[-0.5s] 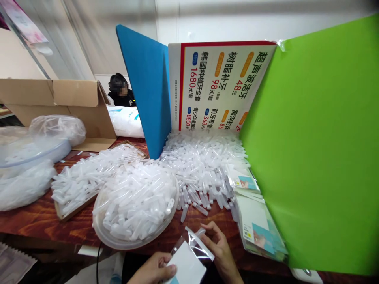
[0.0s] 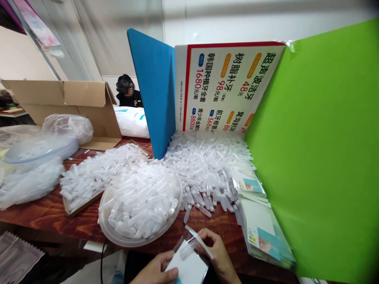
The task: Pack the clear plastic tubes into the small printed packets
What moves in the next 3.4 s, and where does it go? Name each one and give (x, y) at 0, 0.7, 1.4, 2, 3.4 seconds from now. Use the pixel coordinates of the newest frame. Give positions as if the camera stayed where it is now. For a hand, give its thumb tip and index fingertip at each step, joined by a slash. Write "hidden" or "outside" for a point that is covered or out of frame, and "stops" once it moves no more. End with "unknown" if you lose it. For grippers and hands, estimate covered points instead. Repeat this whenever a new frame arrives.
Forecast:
small printed packet: (187, 264) (177, 258) (179, 258) hidden (188, 272)
clear plastic tube: hidden hidden (185, 197) (190, 185) hidden
left hand: (176, 273)/(188, 272) (169, 267)/(180, 260) (168, 281)/(179, 254) unknown
right hand: (194, 246)/(197, 246) (190, 217)/(189, 213) (184, 190)/(182, 193) (193, 187)/(196, 185) (208, 237)/(195, 247)

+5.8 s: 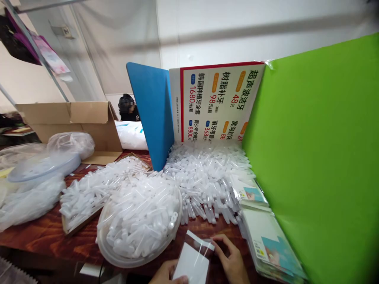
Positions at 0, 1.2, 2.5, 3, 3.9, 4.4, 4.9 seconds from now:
small printed packet: (192, 263) (183, 278) outside outside outside outside outside
right hand: (211, 241)/(211, 243) (189, 251)/(192, 253) (193, 225)/(186, 220) (194, 261)/(192, 262) (181, 234)/(178, 220) (197, 247)/(189, 239) (198, 252)/(189, 243)

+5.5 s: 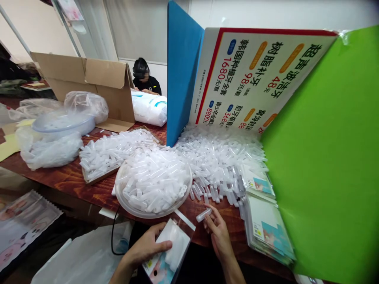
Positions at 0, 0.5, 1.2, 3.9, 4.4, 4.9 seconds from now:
small printed packet: (168, 252) (180, 257) (200, 246) hidden hidden hidden
small printed packet: hidden hidden hidden (185, 231) (181, 231) (177, 232)
clear plastic tube: (203, 215) (194, 232) hidden hidden hidden hidden
left hand: (172, 245)/(178, 229) (188, 246)/(192, 240) (204, 236)/(203, 240) unknown
right hand: (205, 211)/(203, 203) (202, 221)/(197, 224) (225, 234)/(209, 237) (194, 233)/(194, 230) (188, 202)/(189, 204) (202, 212)/(197, 213)

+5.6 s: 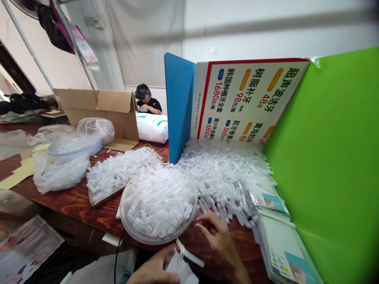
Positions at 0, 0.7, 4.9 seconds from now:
left hand: (177, 283)/(190, 252) (186, 263)/(189, 247) unknown
right hand: (194, 224)/(194, 226) (217, 222)/(220, 225) (241, 219)/(241, 216)

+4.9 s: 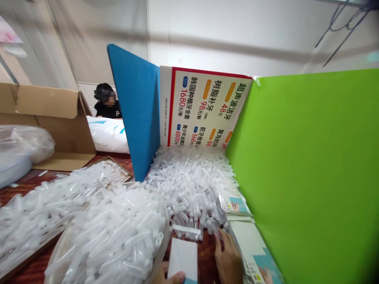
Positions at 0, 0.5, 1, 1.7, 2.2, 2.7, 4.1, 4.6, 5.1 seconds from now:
small printed packet: hidden (192, 282) (186, 282) outside outside outside hidden hidden hidden
small printed packet: hidden hidden hidden hidden hidden hidden (259, 257) (257, 256) (198, 277)
clear plastic tube: hidden hidden hidden hidden (163, 196) (198, 250) hidden hidden hidden
right hand: (214, 235)/(214, 229) (199, 274)/(196, 269) (205, 237)/(201, 227) outside (157, 198)/(159, 197) (207, 244)/(203, 238) unknown

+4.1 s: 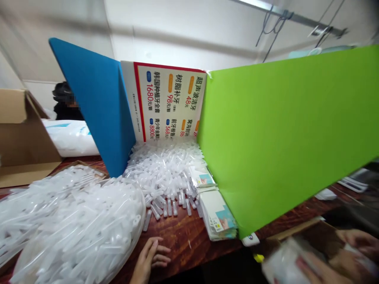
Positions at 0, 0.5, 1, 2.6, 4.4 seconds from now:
small printed packet: (217, 211) (216, 211) (172, 239) (160, 265) (140, 262)
left hand: (158, 239)/(162, 242) (158, 242)/(163, 246) (166, 235)/(173, 230) (148, 278)/(157, 281) (128, 283)/(145, 268)

